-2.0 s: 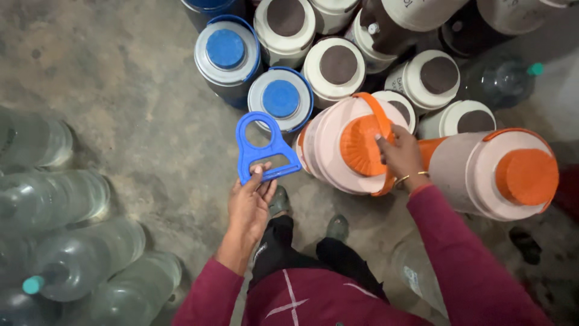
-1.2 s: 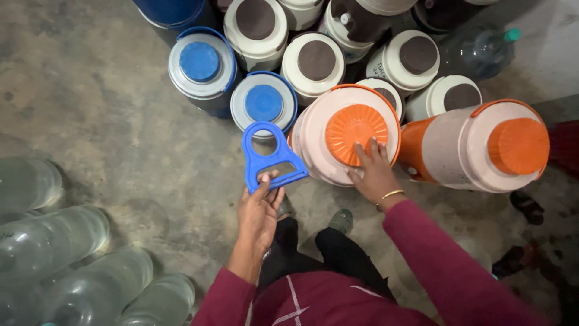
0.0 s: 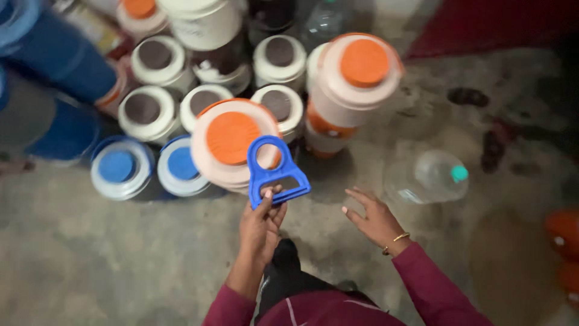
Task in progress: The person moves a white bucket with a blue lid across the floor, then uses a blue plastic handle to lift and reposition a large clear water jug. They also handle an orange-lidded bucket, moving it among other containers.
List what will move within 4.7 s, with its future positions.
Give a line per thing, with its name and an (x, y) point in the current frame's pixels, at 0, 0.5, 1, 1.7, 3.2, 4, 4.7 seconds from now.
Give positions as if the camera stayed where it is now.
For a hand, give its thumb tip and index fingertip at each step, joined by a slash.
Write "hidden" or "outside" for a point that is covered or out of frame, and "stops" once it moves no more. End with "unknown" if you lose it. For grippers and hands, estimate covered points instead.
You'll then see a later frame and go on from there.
blue plastic jug handle: (274, 173) (443, 233) (530, 286) outside outside outside outside
left hand: (266, 194)/(268, 191) (426, 245)/(428, 242) (511, 285)/(511, 286) outside outside outside outside
right hand: (344, 211)/(348, 189) (494, 317)/(498, 303) outside outside outside outside outside

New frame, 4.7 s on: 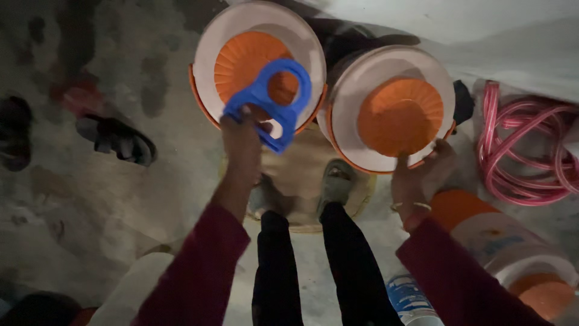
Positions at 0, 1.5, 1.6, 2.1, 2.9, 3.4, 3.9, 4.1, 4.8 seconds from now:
blue plastic jug handle: (269, 103) (183, 281) (171, 290) outside outside outside outside outside outside
large clear water jug with teal cap: (135, 288) (135, 288) (135, 288) (135, 288) (135, 288) (135, 288) (135, 288) (135, 288) (128, 300)
left hand: (248, 105)/(253, 109) (206, 297)/(211, 298) (197, 307)/(202, 308) outside outside outside outside outside outside
right hand: (391, 155)/(411, 145) (205, 312)/(192, 306) (195, 321)/(188, 316) outside outside outside outside/(127, 325) outside outside

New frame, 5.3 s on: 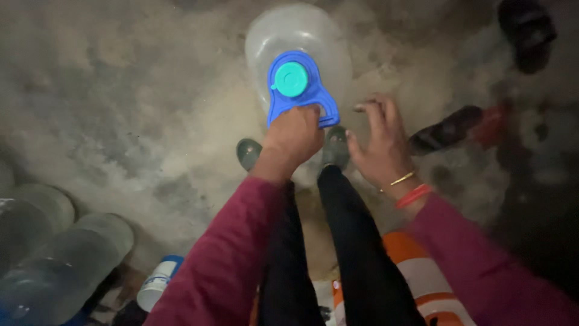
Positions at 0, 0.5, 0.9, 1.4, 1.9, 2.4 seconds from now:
blue plastic jug handle: (299, 96) (289, 76) (316, 64) (371, 136) (426, 228) (421, 279)
large clear water jug with teal cap: (298, 62) (291, 53) (310, 65) (355, 114) (392, 194) (386, 239)
left hand: (317, 122)/(314, 117) (313, 112)/(305, 102) (325, 102)/(322, 85) (362, 171)/(364, 157) (400, 249)/(409, 235) (400, 295)/(409, 281)
right hand: (350, 135)/(360, 107) (367, 156)/(378, 129) (373, 174)/(390, 153) (364, 225)/(387, 214) (358, 288)/(379, 287) outside

